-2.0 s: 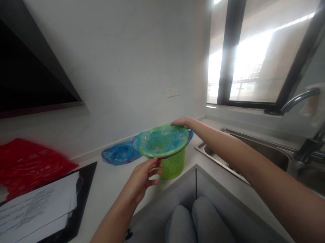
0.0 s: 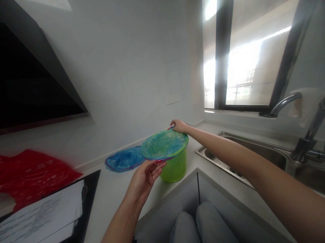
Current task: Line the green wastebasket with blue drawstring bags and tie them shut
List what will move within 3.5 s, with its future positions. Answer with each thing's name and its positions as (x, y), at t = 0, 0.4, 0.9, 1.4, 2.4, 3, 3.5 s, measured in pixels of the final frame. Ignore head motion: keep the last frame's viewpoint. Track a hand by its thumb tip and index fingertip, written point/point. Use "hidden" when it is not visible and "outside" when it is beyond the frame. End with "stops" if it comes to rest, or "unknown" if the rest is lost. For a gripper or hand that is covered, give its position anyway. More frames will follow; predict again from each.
left hand: (155, 162)/(155, 162) (154, 164)/(157, 168) (145, 146)/(146, 146) (147, 150)/(148, 147) (142, 144)/(142, 142) (144, 147)/(144, 143) (144, 138)/(142, 140)

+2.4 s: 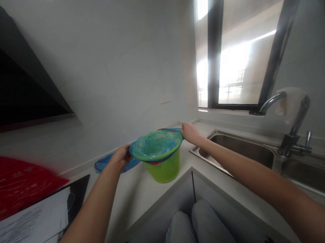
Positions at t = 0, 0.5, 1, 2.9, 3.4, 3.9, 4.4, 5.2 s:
blue bag with red drawstring: (157, 145) (158, 146) (158, 145) (161, 142) (162, 137) (159, 145) (160, 143) (166, 137)
left hand: (134, 146)/(133, 144) (136, 149)/(136, 145) (136, 139)/(133, 141) (144, 134)/(143, 134) unknown
right hand: (183, 130)/(182, 131) (177, 134)/(179, 134) (186, 131)/(186, 133) (178, 137)/(181, 136) (183, 126)/(187, 123) (187, 131)/(189, 130) (183, 143)/(181, 138) (197, 126)/(191, 127)

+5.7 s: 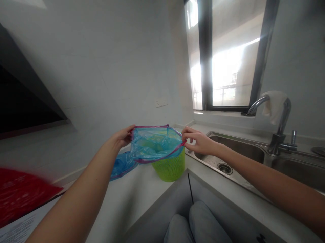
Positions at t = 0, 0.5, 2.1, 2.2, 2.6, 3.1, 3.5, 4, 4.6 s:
blue bag with red drawstring: (157, 143) (162, 141) (165, 140) (165, 140) (161, 140) (162, 140) (162, 141) stops
right hand: (186, 145)/(183, 146) (196, 134)/(195, 135) (198, 112)/(195, 116) (199, 112)/(194, 115) (199, 111)/(182, 121) (201, 114)/(189, 116) (199, 114)/(189, 119) (195, 119)/(194, 122) (188, 118)/(188, 121)

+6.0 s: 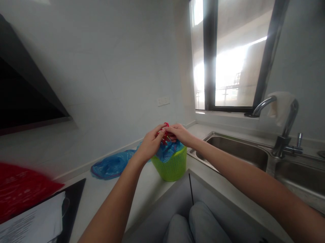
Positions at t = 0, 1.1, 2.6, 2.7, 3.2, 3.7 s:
left hand: (167, 130)/(170, 126) (165, 137)/(167, 134) (140, 138)/(137, 136) (138, 137)/(135, 136) (144, 133)/(143, 131) (169, 144)/(171, 139)
right hand: (163, 127)/(170, 135) (165, 129)/(168, 129) (192, 141)/(197, 152) (193, 142)/(197, 152) (192, 138)/(190, 146) (196, 147)/(196, 153)

